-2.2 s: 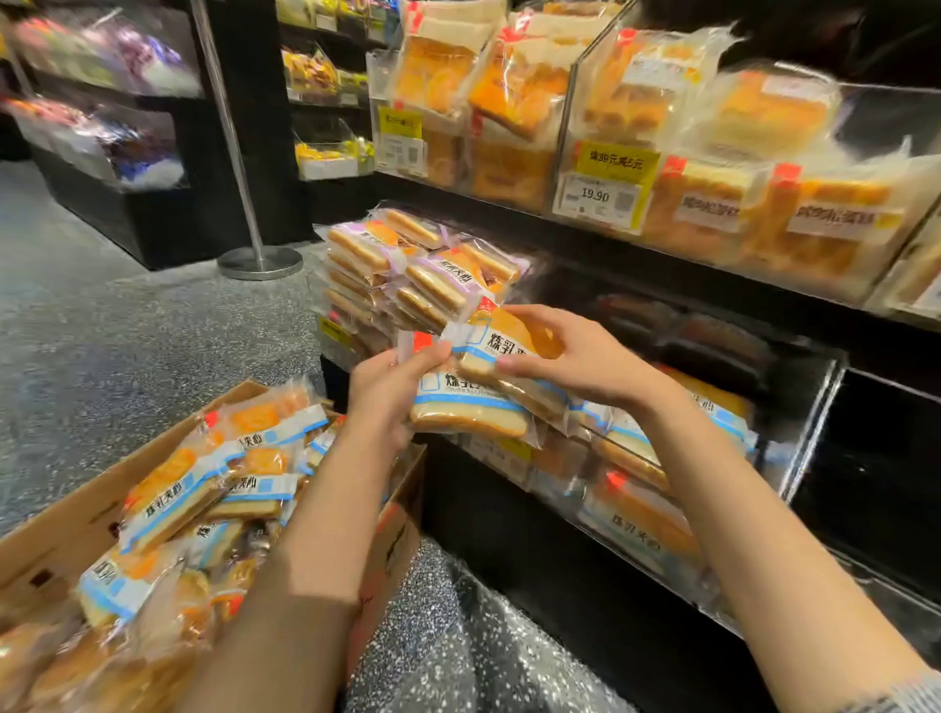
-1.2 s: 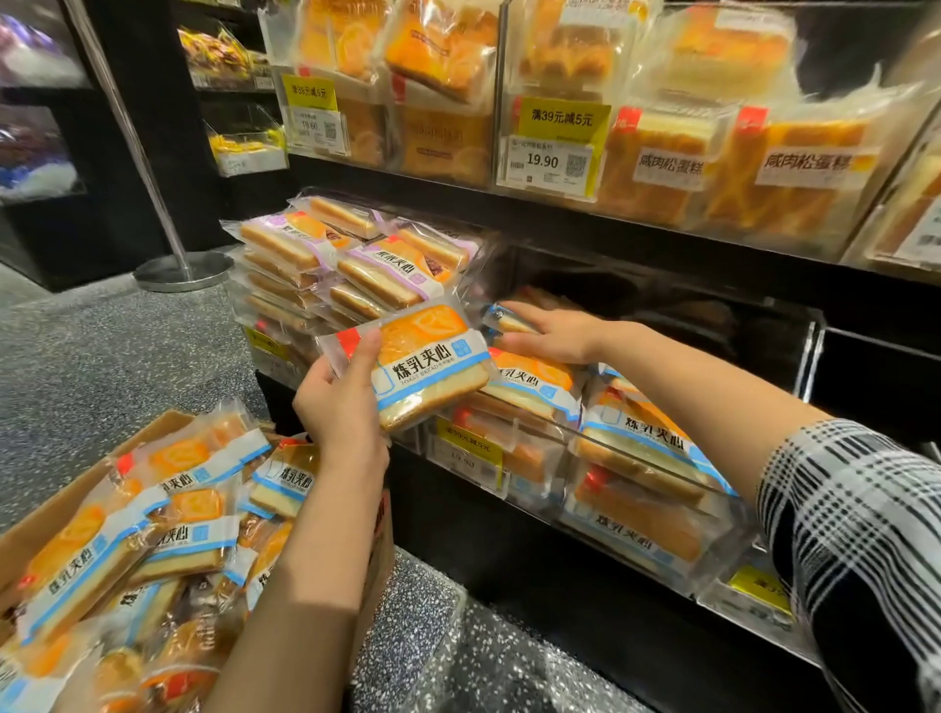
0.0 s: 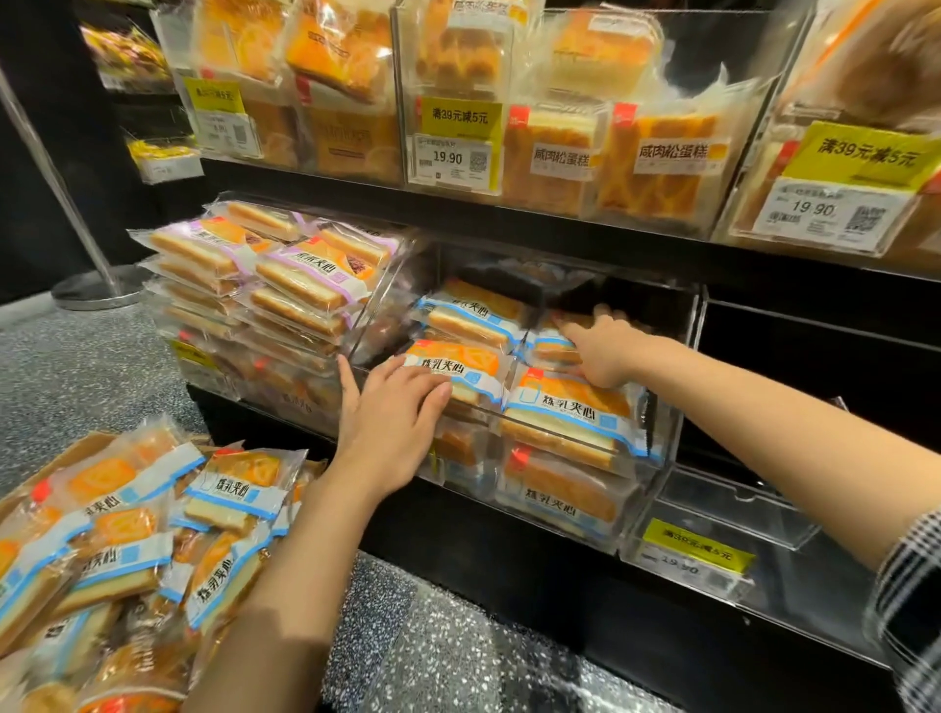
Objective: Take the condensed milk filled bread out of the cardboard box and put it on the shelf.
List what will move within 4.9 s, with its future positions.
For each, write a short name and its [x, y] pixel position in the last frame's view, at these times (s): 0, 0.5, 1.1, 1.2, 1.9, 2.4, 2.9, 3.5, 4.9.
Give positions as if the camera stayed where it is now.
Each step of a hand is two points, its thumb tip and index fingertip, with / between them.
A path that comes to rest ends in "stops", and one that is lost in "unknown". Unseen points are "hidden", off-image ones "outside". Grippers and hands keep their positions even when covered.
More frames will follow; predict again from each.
blue-label bread pack: [562, 341] [619, 346] [547, 361] stops
blue-label bread pack: [29, 566] [29, 566] [29, 566] [29, 566] outside outside [190, 491] [209, 522] [369, 364]
blue-label bread pack: hidden hidden hidden hidden hidden hidden outside [14, 569] [234, 362]
left hand: [441, 376]/[449, 368] [426, 405]/[445, 373] [189, 557]/[211, 544] [142, 566]/[154, 548] [31, 585]/[49, 578] [51, 539]/[42, 549] [137, 544]/[140, 553] [59, 568]/[71, 572] [267, 357]/[250, 358]
right hand: [556, 370]/[559, 319] [510, 325]/[521, 306] [234, 472]/[232, 492] [215, 513]/[208, 525] [187, 588]/[208, 584] [140, 532]/[173, 493] [207, 475]/[238, 476] [234, 508]/[266, 507] [422, 348]/[422, 343]

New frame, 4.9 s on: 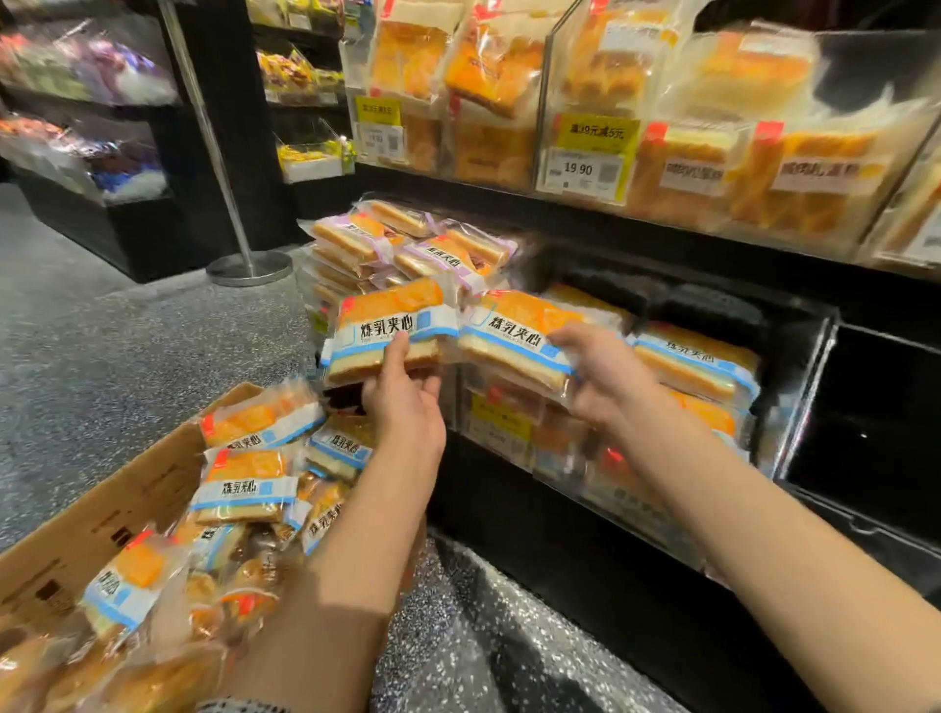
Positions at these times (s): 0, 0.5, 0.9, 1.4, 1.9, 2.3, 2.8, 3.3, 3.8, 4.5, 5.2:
blue-label bread pack: [522, 338] [587, 300] [574, 295] [595, 300] stops
blue-label bread pack: [390, 331] [456, 329] [468, 324] [485, 327] [517, 333] [579, 323] [685, 335] [687, 326] [707, 339] stops
blue-label bread pack: [129, 581] [129, 581] [129, 581] [129, 581] [129, 581] [129, 581] [129, 581] [129, 581] [129, 581] [153, 563] [143, 564]
left hand: [407, 332]/[392, 332] [473, 335]/[459, 328] [482, 332]/[469, 329] [499, 333]/[488, 333] [527, 342]/[514, 335] [545, 314]/[594, 326] [577, 377]/[581, 379] [571, 370]/[583, 366] [490, 410]/[504, 405] [143, 607]/[118, 601] [142, 590]/[135, 588]
right hand: [537, 341]/[535, 336] [593, 302]/[590, 302] [578, 311]/[596, 293] [617, 371]/[647, 316] [645, 348]/[646, 297] [563, 388]/[574, 283] [672, 371]/[692, 309] [662, 357]/[684, 322] [530, 299]/[524, 323] [288, 564]/[277, 570] [278, 543]/[263, 551]

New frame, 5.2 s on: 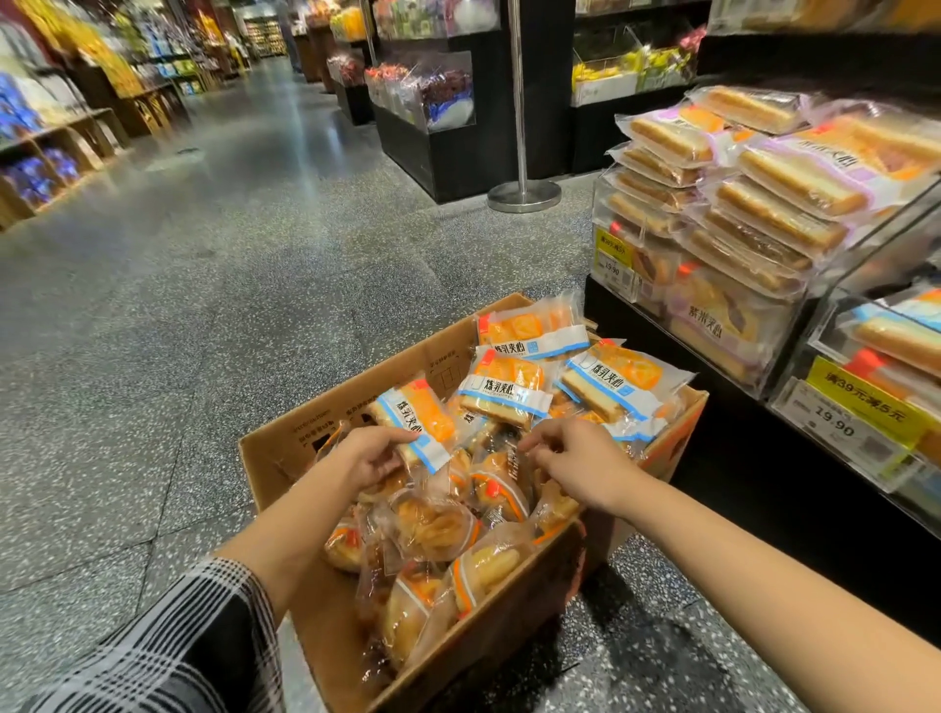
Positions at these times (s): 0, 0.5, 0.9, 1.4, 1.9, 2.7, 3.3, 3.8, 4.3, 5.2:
blue-label bread pack: [416, 423] [514, 427] [611, 423] [617, 421] [635, 424] outside outside outside outside outside
blue-label bread pack: [507, 387] [507, 387] [507, 387] [506, 388] [487, 363] [755, 288] [897, 282] [919, 287] [895, 282] outside
left hand: [418, 442]/[414, 438] [494, 410]/[509, 399] [475, 394]/[488, 406] [502, 393]/[502, 407] [481, 352]/[493, 357] [790, 270]/[734, 278] outside/[906, 275] [907, 273]/[889, 261] [875, 284]/[857, 264] [855, 223]/outside
right hand: [532, 448]/[516, 450] [505, 445]/[528, 437] [601, 432]/[614, 420] [607, 430]/[622, 397] [630, 427]/[640, 421] outside outside outside outside outside

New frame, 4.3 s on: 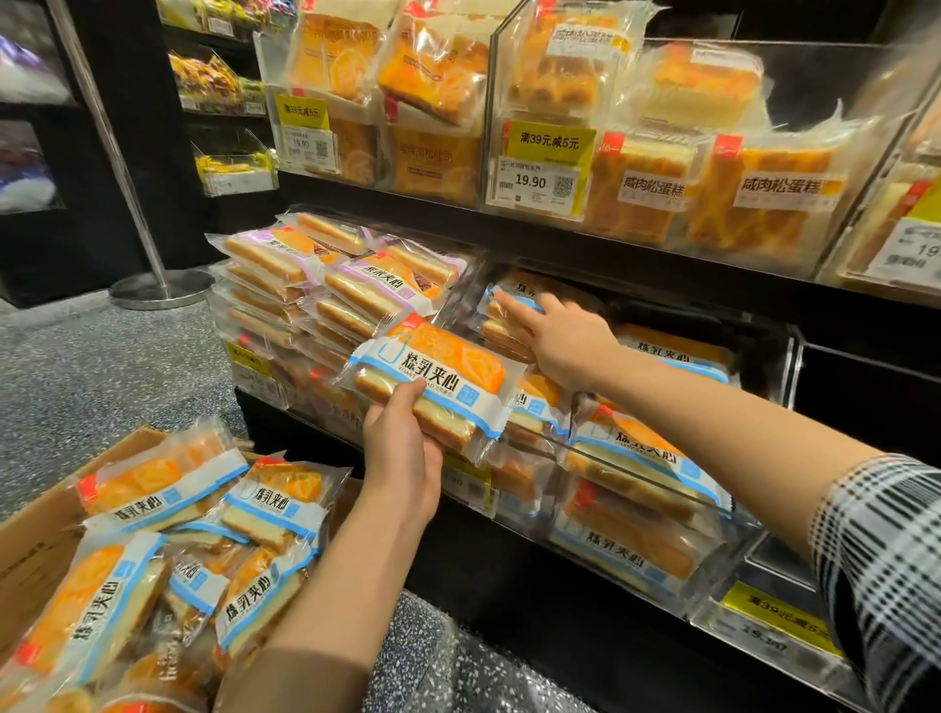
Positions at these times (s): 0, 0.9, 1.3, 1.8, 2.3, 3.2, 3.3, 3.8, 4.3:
blue-label bread pack: [518, 306] [508, 309] [522, 311] [537, 312] stops
blue-label bread pack: [434, 379] [449, 374] [555, 335] [642, 344] [675, 340] [578, 395] stops
blue-label bread pack: [279, 500] [279, 500] [279, 500] [279, 500] [279, 500] [279, 500] [279, 500] [255, 508] [158, 527]
left hand: [428, 379]/[420, 361] [388, 349]/[446, 330] [501, 350]/[540, 358] [563, 429]/[574, 431] [566, 430]/[575, 433] [260, 555]/[274, 556] [213, 584]/[224, 579] [182, 566]/[172, 582] [83, 447]/[142, 472]
right hand: [516, 334]/[497, 281] [515, 313]/[510, 281] [571, 396]/[549, 290] [630, 379]/[632, 300] [637, 368]/[631, 308] [327, 457]/[317, 436] [322, 493]/[324, 459] [304, 504]/[320, 479] [234, 470]/[240, 446]

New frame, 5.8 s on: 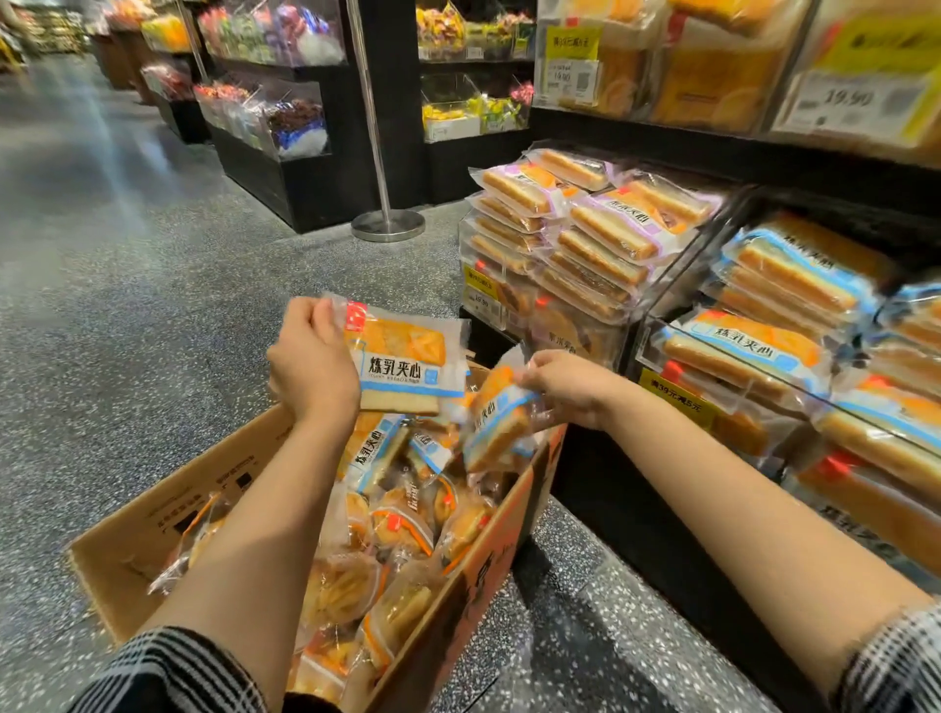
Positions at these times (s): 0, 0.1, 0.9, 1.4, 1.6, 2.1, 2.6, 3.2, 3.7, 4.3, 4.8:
blue-label bread pack: [400, 360] [401, 342] [658, 317] [675, 337] [676, 337] [683, 341] [773, 370] outside outside outside outside
blue-label bread pack: [500, 412] [507, 375] [834, 252] [817, 237] [797, 232] [779, 224] [827, 237] stops
left hand: [313, 295]/[322, 311] [297, 295]/[311, 309] [540, 284]/[554, 303] [555, 286]/[565, 310] [563, 285]/[576, 309] [569, 284]/[585, 307] [683, 291]/[705, 313] [788, 349]/[798, 351] [785, 350]/[794, 364] [788, 348]/[797, 361] [749, 347]/[773, 343]
right hand: [521, 384]/[518, 386] [556, 361]/[558, 358] [904, 299]/[908, 273] [862, 259]/[883, 268] [838, 265]/[853, 234] [759, 308]/[737, 245] [752, 441]/[721, 283] outside outside/[938, 248] [902, 342]/[850, 280] [808, 329]/[795, 318]

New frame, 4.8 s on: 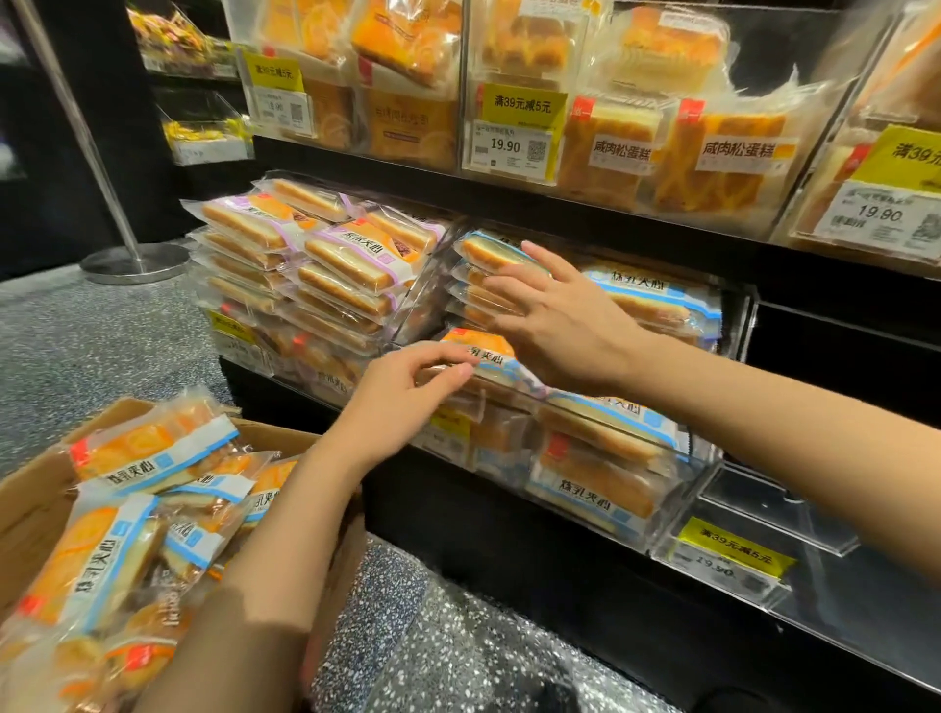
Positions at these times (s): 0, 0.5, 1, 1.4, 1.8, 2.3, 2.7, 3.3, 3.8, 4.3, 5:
blue-label bread pack: [91, 559] [91, 559] [91, 559] [73, 579] [28, 528] outside outside [9, 473] [302, 322] [323, 312] [366, 317]
blue-label bread pack: [154, 444] [154, 444] [154, 444] [154, 444] [154, 444] [145, 449] [155, 445] [188, 397] [437, 258] [485, 327] [454, 335]
left hand: [467, 364]/[484, 356] [229, 489]/[233, 490] outside outside outside outside outside [10, 470]/outside [291, 331]/[287, 334] [311, 320]/[316, 333] [301, 303]/[340, 317]
right hand: [510, 339]/[504, 330] [266, 406]/[261, 412] [146, 536]/[150, 520] [91, 559]/[139, 534] [53, 515]/[92, 480] [189, 444]/[203, 420] [165, 455]/[205, 446] [236, 366]/[246, 375] [476, 245]/[488, 254] [526, 329]/[538, 271] [417, 364]/[440, 308]

